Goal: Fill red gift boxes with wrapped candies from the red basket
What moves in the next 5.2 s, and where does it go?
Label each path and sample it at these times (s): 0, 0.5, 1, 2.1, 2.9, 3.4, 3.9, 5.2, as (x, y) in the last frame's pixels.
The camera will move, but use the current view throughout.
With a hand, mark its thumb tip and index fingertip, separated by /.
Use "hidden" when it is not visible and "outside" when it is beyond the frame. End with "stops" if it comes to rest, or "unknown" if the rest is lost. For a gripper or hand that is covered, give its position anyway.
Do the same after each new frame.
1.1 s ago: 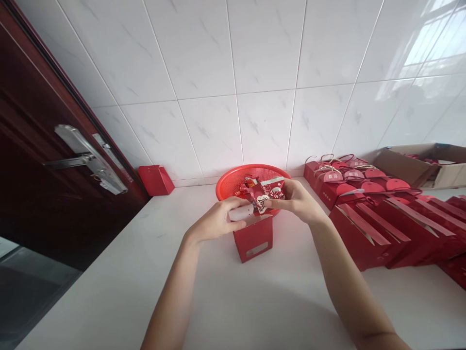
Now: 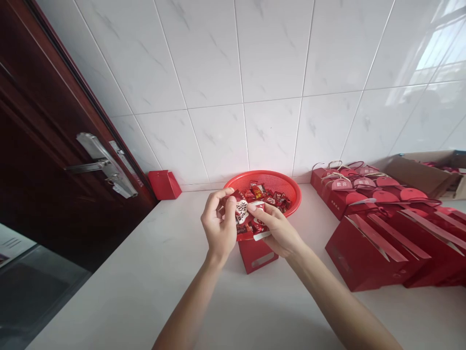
red wrapped candy with white round label: (239, 209) (243, 203) (252, 202) (256, 207) (251, 222) hidden hidden hidden
small red and white candy carton: (257, 210) (264, 203) (277, 196) (290, 190) (291, 190) (289, 190) (274, 196) (281, 198)
left hand: (231, 197)/(233, 194) (229, 201)/(226, 198) (240, 199)/(242, 201) (255, 210)/(252, 203) (256, 223)/(259, 224) (258, 220)/(262, 216) (257, 204)/(256, 198) (260, 207)/(256, 196)
right hand: (248, 205)/(243, 210) (250, 211)/(251, 204) (263, 204)/(263, 196) (273, 197)/(277, 189) (275, 196)/(280, 190) (273, 198)/(277, 192) (261, 204)/(261, 198) (265, 204)/(270, 194)

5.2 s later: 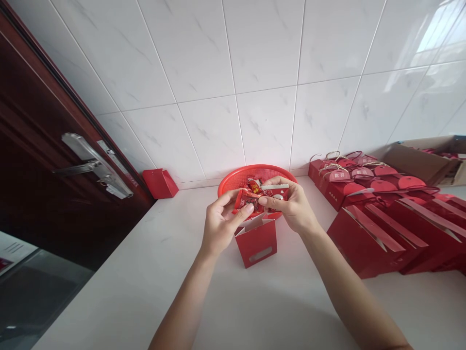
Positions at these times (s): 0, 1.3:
small red wrapped candy: (247, 200) (260, 208)
left hand: (254, 203)/(250, 192) (249, 226)/(255, 212)
right hand: (258, 201)/(265, 189) (270, 204)/(267, 199)

